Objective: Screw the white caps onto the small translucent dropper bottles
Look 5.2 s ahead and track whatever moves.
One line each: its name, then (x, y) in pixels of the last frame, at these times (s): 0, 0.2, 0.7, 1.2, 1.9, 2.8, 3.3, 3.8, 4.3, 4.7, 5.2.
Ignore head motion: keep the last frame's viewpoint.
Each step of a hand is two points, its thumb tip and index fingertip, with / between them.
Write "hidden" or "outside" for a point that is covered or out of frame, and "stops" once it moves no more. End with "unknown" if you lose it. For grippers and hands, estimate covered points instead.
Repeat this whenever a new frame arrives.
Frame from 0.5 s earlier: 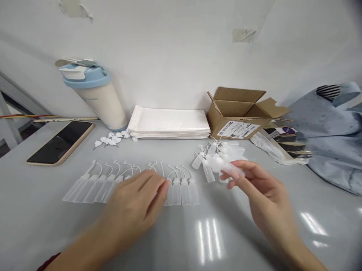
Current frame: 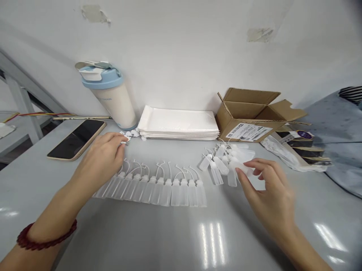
translucent dropper bottle: (242, 168) (243, 173) (245, 187) stops
translucent dropper bottle: (201, 196) (201, 196) (201, 195) (202, 194) (207, 194) (211, 203) (205, 216) (210, 218) (213, 217) (210, 215) (212, 219)
white needle-tip cap: hidden hidden hidden hidden (142, 149) (180, 179) (195, 197) (199, 200) (198, 203) stops
left hand: (123, 143)/(128, 140) (119, 143)/(127, 140) (129, 148)/(130, 140) (131, 146)/(134, 143) (146, 149)/(142, 144) (181, 175)/(177, 179) (196, 193)/(190, 188) (200, 194)/(201, 199) (199, 200)/(200, 197) (198, 202)/(196, 198) (198, 207)/(200, 201)
right hand: (241, 168)/(245, 166) (240, 170)/(243, 169) (216, 203)/(199, 194) (213, 203)/(200, 201) (206, 199)/(213, 205) (212, 209)/(215, 215) (207, 223)/(210, 227) (212, 221)/(216, 229) (219, 221)/(220, 224) (213, 222)/(208, 219) (214, 216)/(203, 230)

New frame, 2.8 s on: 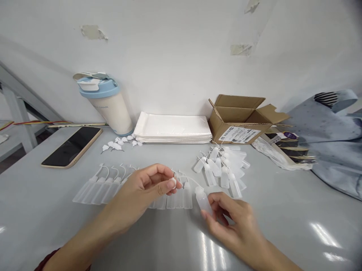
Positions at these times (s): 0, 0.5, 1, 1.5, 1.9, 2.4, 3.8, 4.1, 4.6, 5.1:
translucent dropper bottle: (204, 203) (198, 216) (202, 217) (205, 216) (202, 214) (203, 217) (205, 212) (209, 203) (209, 208) (209, 211)
white needle-tip cap: (174, 181) (188, 198) (191, 200) (191, 203) (189, 204) (189, 204) (191, 211) (194, 202) (193, 209) (194, 215)
left hand: (175, 177)/(172, 181) (188, 193)/(184, 189) (193, 194)/(194, 200) (191, 200)/(193, 197) (191, 202)/(189, 198) (191, 206)/(192, 201) (197, 215)/(185, 219) (196, 207)/(190, 215) (195, 206)/(193, 225) (192, 218)/(192, 229)
right hand: (205, 209)/(208, 214) (200, 223)/(203, 226) (205, 220)/(209, 227) (211, 220)/(212, 222) (205, 221)/(201, 218) (206, 215)/(196, 229) (209, 204)/(206, 225) (210, 204)/(201, 207) (212, 213)/(205, 204) (210, 207)/(207, 220)

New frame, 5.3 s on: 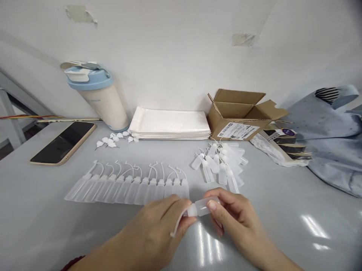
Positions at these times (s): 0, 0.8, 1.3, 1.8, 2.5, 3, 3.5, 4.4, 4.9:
translucent dropper bottle: (206, 206) (205, 213) (205, 217) (205, 218) (203, 219) (204, 214) (202, 213) (205, 212) (235, 159)
white needle-tip cap: (191, 211) (190, 215) (192, 221) (189, 218) (191, 222) (191, 216) (189, 211) (191, 213) (226, 150)
left hand: (192, 218)/(193, 218) (191, 216)/(184, 235) (190, 224)/(184, 236) (192, 221)/(187, 234) (194, 229)/(185, 235) (192, 219)/(188, 217) (188, 213)/(187, 214) (191, 217)/(191, 212) (112, 144)/(117, 142)
right hand: (207, 200)/(203, 213) (207, 212)/(207, 225) (205, 201)/(226, 238) (204, 216)/(205, 234) (203, 205)/(224, 243) (205, 199)/(226, 237) (204, 202)/(221, 234) (210, 200)/(226, 235) (235, 166)/(236, 154)

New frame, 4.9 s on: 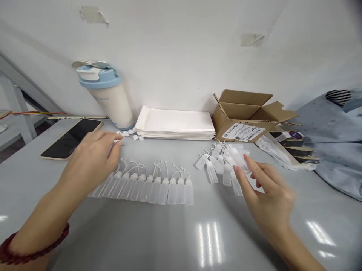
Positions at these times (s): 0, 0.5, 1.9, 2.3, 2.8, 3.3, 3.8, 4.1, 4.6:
translucent dropper bottle: (189, 193) (189, 193) (198, 193) (198, 194) (201, 197) (202, 216) (204, 212) stops
white needle-tip cap: hidden hidden (105, 142) (116, 140) (167, 177) (190, 198) (187, 200) (188, 203) (189, 207)
left hand: (118, 141)/(122, 139) (107, 142)/(113, 140) (108, 141)/(108, 141) (118, 143)/(118, 139) (172, 178)/(167, 179) (194, 201)/(192, 199) (192, 203)/(190, 203) (191, 207)/(191, 206) (193, 201)/(187, 218)
right hand: (240, 167)/(242, 155) (227, 177)/(228, 163) (202, 202)/(197, 207) (198, 197)/(206, 204) (201, 199)/(208, 210) (202, 216)/(207, 222) (204, 216)/(199, 204) (205, 212)/(193, 213) (208, 216)/(197, 202)

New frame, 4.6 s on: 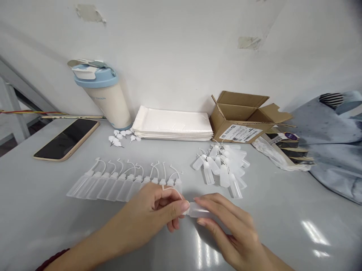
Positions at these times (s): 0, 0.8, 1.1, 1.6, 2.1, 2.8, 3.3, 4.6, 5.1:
translucent dropper bottle: (200, 211) (203, 208) (204, 210) (205, 207) (207, 211) (206, 208) (203, 215) (206, 217) (241, 166)
white needle-tip cap: (186, 209) (188, 207) (188, 208) (189, 207) (190, 211) (190, 209) (191, 219) (191, 219) (229, 159)
left hand: (191, 202)/(185, 219) (191, 202)/(182, 225) (189, 206)/(177, 230) (188, 210)/(182, 231) (189, 214)/(184, 229) (189, 212)/(179, 235) (191, 224)/(182, 234) (193, 225)/(185, 230) (130, 148)/(129, 147)
right hand: (206, 217)/(195, 203) (206, 214)/(196, 203) (207, 214)/(197, 209) (207, 209)/(197, 206) (207, 211)/(197, 211) (205, 210)/(194, 204) (205, 204)/(200, 222) (208, 212)/(202, 226) (239, 170)/(235, 159)

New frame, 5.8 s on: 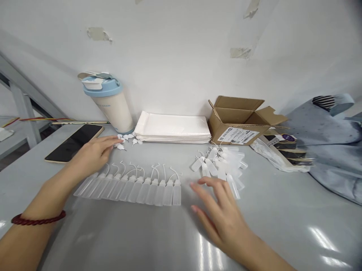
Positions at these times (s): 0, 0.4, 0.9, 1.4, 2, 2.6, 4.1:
translucent dropper bottle: (177, 194) (176, 194) (180, 195) (186, 191) (191, 188) (190, 199) (190, 213)
white needle-tip cap: (120, 147) (119, 149) (119, 150) (119, 150) (120, 147) (179, 182) (183, 198)
left hand: (114, 144)/(121, 141) (117, 148)/(122, 145) (119, 150)/(120, 149) (121, 152)/(119, 147) (125, 148)/(121, 148) (181, 182)/(184, 180) (186, 200)/(185, 197)
right hand: (200, 200)/(191, 185) (188, 215)/(175, 203) (190, 211)/(182, 211) (189, 204)/(181, 202) (193, 200)/(185, 201) (198, 212)/(185, 212) (198, 223)/(187, 232)

